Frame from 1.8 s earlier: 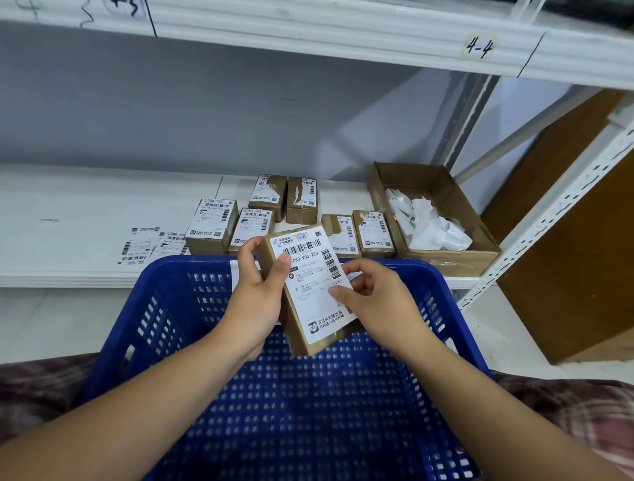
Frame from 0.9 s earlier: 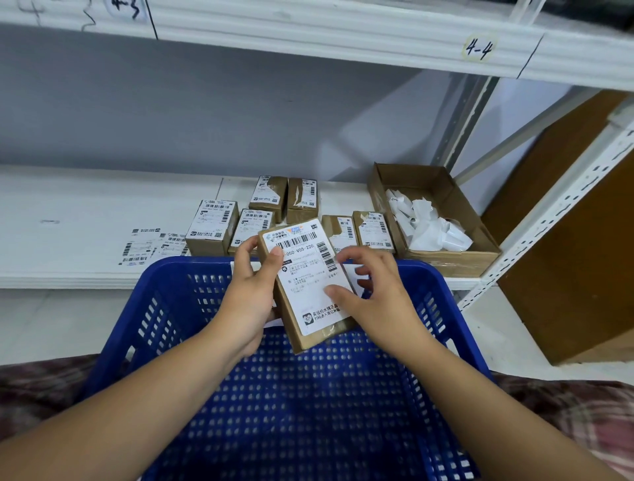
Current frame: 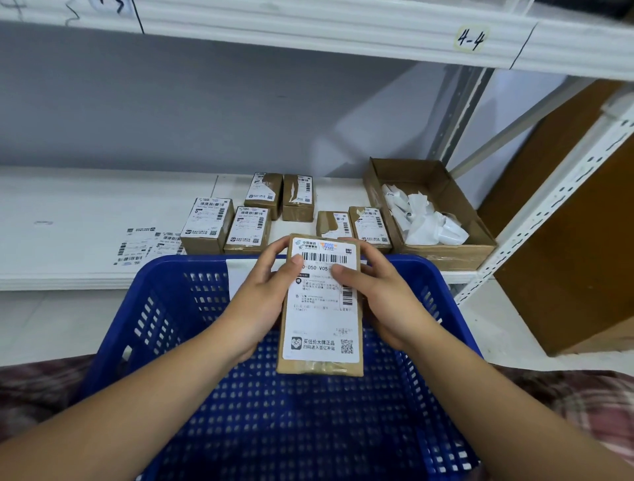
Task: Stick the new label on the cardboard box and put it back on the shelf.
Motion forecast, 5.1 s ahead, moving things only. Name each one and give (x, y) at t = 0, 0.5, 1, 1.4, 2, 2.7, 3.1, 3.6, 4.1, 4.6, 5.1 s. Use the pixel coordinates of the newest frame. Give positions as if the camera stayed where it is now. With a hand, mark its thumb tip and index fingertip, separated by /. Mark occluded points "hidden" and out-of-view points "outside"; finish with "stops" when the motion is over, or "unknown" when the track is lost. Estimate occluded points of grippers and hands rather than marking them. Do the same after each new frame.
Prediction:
cardboard box with new label: (322, 304) (325, 299) (335, 295) (314, 250) (302, 259) (301, 256) (289, 276) (310, 323) (321, 356) (305, 313) (322, 263)
left hand: (304, 253)/(299, 233) (314, 261)/(327, 271) (329, 344)/(330, 289) (308, 297)/(300, 255) (318, 282)/(306, 258) (276, 237)/(298, 263) (274, 232)/(289, 247) (318, 274)/(318, 268) (317, 277)/(319, 289) (256, 243)/(287, 268) (310, 277)/(309, 260)
right hand: (328, 269)/(331, 241) (338, 268)/(344, 242) (349, 257)/(352, 243) (321, 286)/(333, 239) (311, 299)/(326, 243) (319, 275)/(326, 245) (309, 298)/(312, 260) (335, 267)/(323, 257) (324, 284)/(311, 288) (309, 297)/(312, 262) (329, 274)/(332, 251)

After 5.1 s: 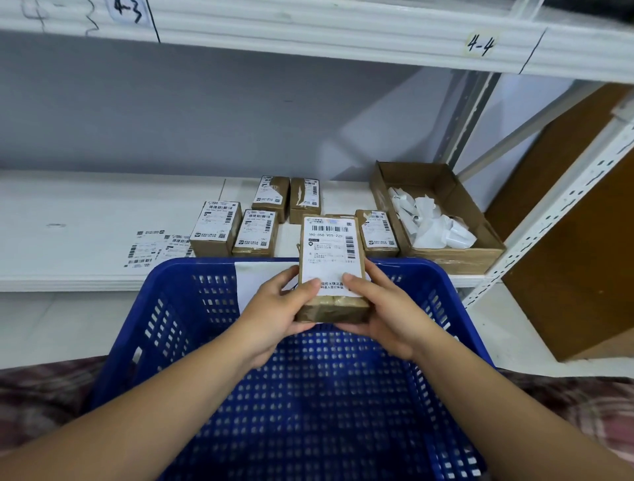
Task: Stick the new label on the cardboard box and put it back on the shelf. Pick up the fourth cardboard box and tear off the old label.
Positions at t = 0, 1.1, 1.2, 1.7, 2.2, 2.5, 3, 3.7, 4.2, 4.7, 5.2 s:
cardboard box with new label: (332, 267) (328, 265) (327, 266) (318, 248) (302, 224) (293, 226) (289, 232) stops
cardboard box with torn label: (342, 217) (342, 217) (342, 217) (342, 217) (342, 217) (342, 217) (342, 217) (342, 217) (340, 234) (331, 206) (309, 227)
torn white shipping label: (349, 234) (349, 234) (349, 234) (349, 234) (349, 234) (349, 234) (349, 234) (349, 234) (342, 235) (335, 211) (315, 230)
left hand: (320, 280)/(318, 263) (305, 280)/(317, 266) (302, 279)/(316, 266) (302, 262)/(293, 245) (257, 241)/(251, 225) (252, 250)/(243, 229) (250, 249)/(249, 248) (276, 252)/(275, 237) (306, 265)/(311, 259) (312, 238)/(312, 240) (298, 238)/(296, 239)
right hand: (338, 277)/(341, 254) (334, 280)/(343, 259) (335, 279)/(345, 269) (324, 273)/(335, 254) (309, 235)/(322, 225) (300, 236)/(313, 226) (305, 251)/(308, 235) (327, 241)/(328, 226) (324, 252)/(351, 232) (310, 234)/(343, 208) (290, 280)/(327, 228)

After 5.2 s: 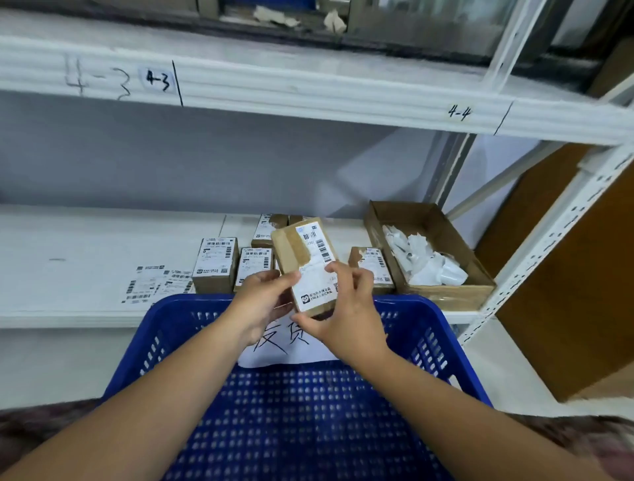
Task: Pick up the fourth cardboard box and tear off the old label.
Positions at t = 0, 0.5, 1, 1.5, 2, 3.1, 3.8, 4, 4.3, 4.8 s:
cardboard box with torn label: (308, 266) (331, 310) (313, 343) (310, 362) (305, 384) (294, 380) (297, 378) (296, 379) (294, 382) (291, 387)
torn white shipping label: (314, 268) (333, 316) (317, 346) (313, 365) (306, 386) (295, 382) (297, 379) (295, 380) (292, 383) (290, 389)
left hand: (298, 276)/(296, 276) (312, 318)/(313, 304) (313, 310)/(314, 273) (317, 322)/(317, 297) (306, 336)/(306, 330) (293, 313)/(296, 319) (306, 320)/(306, 313) (305, 318)/(304, 315) (297, 314)/(298, 319) (286, 326)/(291, 324)
right hand: (290, 318)/(326, 267) (342, 288)/(349, 266) (319, 339)/(338, 285) (314, 355)/(340, 299) (304, 380)/(328, 320) (290, 374)/(319, 316) (296, 367)/(326, 316) (292, 370)/(323, 317) (290, 374)/(323, 318) (286, 377)/(320, 321)

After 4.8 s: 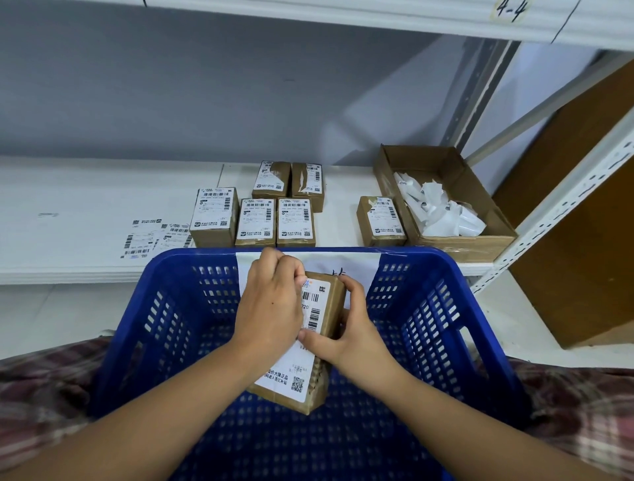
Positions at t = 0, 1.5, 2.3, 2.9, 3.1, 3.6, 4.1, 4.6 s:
cardboard box with torn label: (299, 340) (304, 333) (301, 345) (305, 342) (300, 346) (297, 353) (308, 349) (311, 348)
torn white shipping label: (298, 344) (303, 338) (300, 349) (304, 349) (299, 352) (299, 359) (311, 362) (314, 361)
left hand: (292, 281)/(298, 280) (296, 276)/(301, 280) (309, 283)/(307, 289) (320, 290)/(315, 289) (322, 287)/(321, 274) (317, 286)/(320, 288) (334, 306)/(330, 299) (328, 299)/(323, 305)
right hand: (294, 334)/(329, 276) (297, 326)/(328, 267) (333, 281)/(313, 288) (337, 275)/(317, 292) (330, 276)/(310, 294) (330, 276)/(312, 297) (338, 275)/(319, 296) (341, 273)/(319, 292)

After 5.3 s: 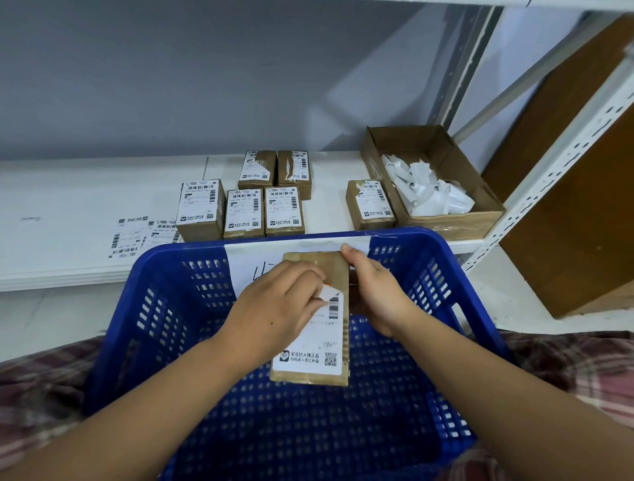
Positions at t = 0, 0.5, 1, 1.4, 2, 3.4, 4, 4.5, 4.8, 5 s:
cardboard box with torn label: (312, 318) (311, 325) (326, 320) (316, 323) (310, 327) (312, 315) (324, 284) (323, 281) (321, 277) (322, 276)
torn white shipping label: (313, 335) (313, 341) (327, 334) (320, 338) (314, 347) (313, 338) (318, 294) (305, 291) (297, 269) (296, 268)
left hand: (324, 298)/(313, 293) (311, 292)/(315, 292) (321, 282)/(316, 298) (335, 302)/(335, 266) (319, 291)/(327, 295) (327, 288)/(313, 292) (310, 266)/(296, 214) (313, 272)/(294, 284) (317, 282)/(301, 298) (306, 275)/(296, 296)
right hand: (341, 245)/(318, 264) (318, 266)/(316, 275) (327, 263)/(325, 272) (327, 266)/(318, 275) (318, 268)/(323, 281) (318, 278)/(313, 291) (338, 250)/(333, 264) (324, 260)/(346, 254) (317, 267)/(345, 258) (319, 266)/(345, 256)

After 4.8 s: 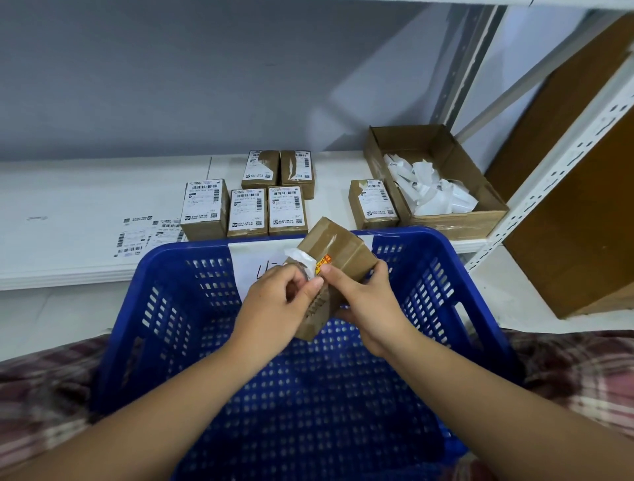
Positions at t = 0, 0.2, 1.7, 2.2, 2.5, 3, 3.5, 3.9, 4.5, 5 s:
cardboard box with torn label: (325, 276) (326, 274) (312, 292) (313, 291) (315, 287) (337, 265) (338, 264) (337, 265) (330, 269) (327, 270)
torn white shipping label: (301, 267) (300, 266) (304, 307) (304, 303) (302, 291) (308, 268) (311, 266) (309, 266) (302, 279) (291, 289)
left hand: (321, 280)/(304, 296) (310, 273)/(300, 294) (303, 273)/(297, 297) (301, 270)/(299, 294) (298, 261)/(295, 286) (334, 301)/(312, 311) (316, 285)/(307, 306) (315, 286)/(303, 306) (306, 260)/(317, 299) (294, 260)/(293, 294)
right hand: (321, 265)/(348, 257) (322, 264)/(348, 254) (307, 290)/(313, 268) (311, 287)/(316, 265) (313, 278)/(321, 261) (323, 268)/(355, 246) (325, 264)/(347, 245) (323, 265)/(345, 246) (313, 274)/(343, 245) (307, 285)/(339, 248)

